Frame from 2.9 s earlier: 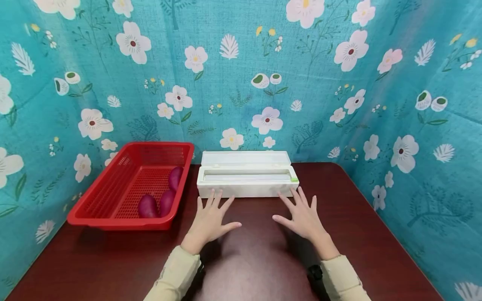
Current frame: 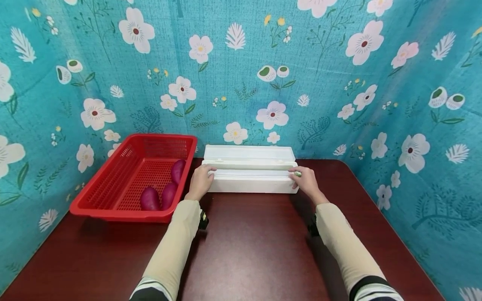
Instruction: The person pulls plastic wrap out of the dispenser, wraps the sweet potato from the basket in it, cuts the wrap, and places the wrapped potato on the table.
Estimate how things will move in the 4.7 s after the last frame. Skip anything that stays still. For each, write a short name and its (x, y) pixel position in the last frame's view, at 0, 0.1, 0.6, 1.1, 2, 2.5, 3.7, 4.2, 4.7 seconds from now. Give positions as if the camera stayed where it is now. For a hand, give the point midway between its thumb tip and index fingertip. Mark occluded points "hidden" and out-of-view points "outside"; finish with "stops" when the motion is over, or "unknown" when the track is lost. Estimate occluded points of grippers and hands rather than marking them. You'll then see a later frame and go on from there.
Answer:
left hand: (217, 172) (217, 171) (217, 169) (217, 171) (215, 166) stops

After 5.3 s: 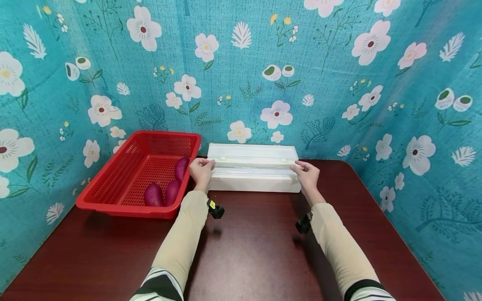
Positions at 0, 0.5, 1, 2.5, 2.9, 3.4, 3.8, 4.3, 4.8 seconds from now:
clear plastic wrap: (254, 171) (254, 168) (254, 164) (255, 153) (255, 152) (255, 151) (256, 151) (258, 153) (258, 160)
left hand: (215, 161) (214, 153) (215, 144) (212, 129) (211, 128) (209, 124) (209, 123) (210, 126) (208, 138)
right hand: (298, 163) (300, 158) (301, 151) (309, 133) (312, 131) (314, 128) (317, 128) (323, 131) (330, 144)

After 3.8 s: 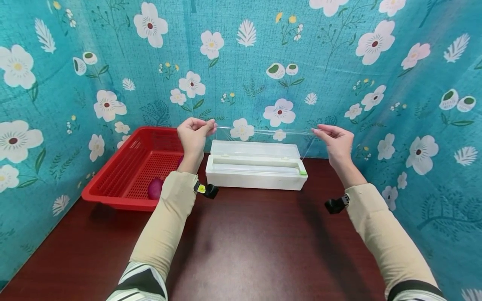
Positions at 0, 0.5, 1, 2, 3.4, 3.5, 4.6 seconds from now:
clear plastic wrap: (260, 148) (261, 150) (262, 156) (262, 181) (258, 211) stops
left hand: (214, 120) (216, 122) (213, 134) (208, 185) (211, 237) (212, 239) (215, 244)
right hand: (320, 126) (326, 129) (333, 141) (338, 191) (310, 245) stops

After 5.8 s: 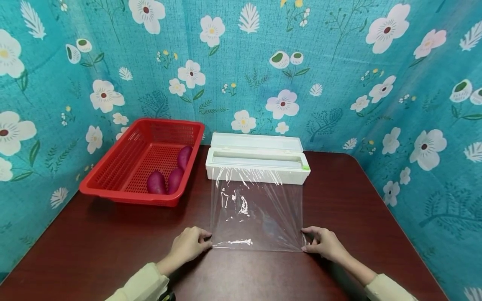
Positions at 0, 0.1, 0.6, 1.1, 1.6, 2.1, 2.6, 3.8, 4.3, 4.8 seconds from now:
left hand: (216, 241) (216, 241) (211, 234) (205, 217) (187, 193) (171, 179) (162, 174) stops

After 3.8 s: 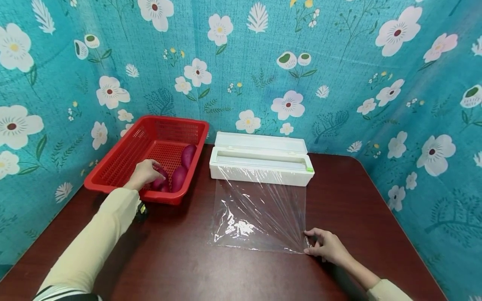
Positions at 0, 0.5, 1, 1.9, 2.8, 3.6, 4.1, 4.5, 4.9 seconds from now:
purple sweet potato: (159, 179) (160, 178) (161, 179) (162, 168) (172, 153) (217, 160) (242, 178) (256, 202) (258, 213)
left hand: (166, 173) (165, 177) (166, 176) (162, 159) (169, 144) (217, 151) (248, 171) (264, 197) (267, 208)

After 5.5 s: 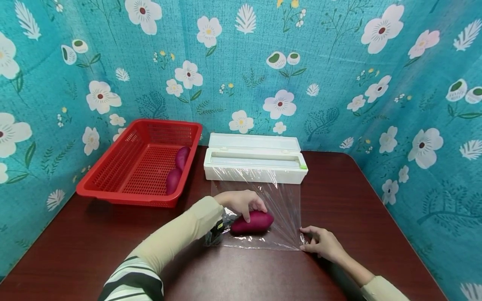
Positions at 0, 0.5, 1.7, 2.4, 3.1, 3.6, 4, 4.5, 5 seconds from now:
clear plastic wrap: (256, 209) hidden (257, 210) (256, 208) (256, 206) (256, 203) (256, 201) stops
purple sweet potato: (252, 222) (252, 221) (251, 224) (251, 224) (251, 224) (251, 224) (251, 221) (251, 218) (251, 212)
left hand: (261, 219) (260, 216) (212, 245) (211, 239) (214, 234) (216, 230) (216, 225) (220, 220) (225, 220)

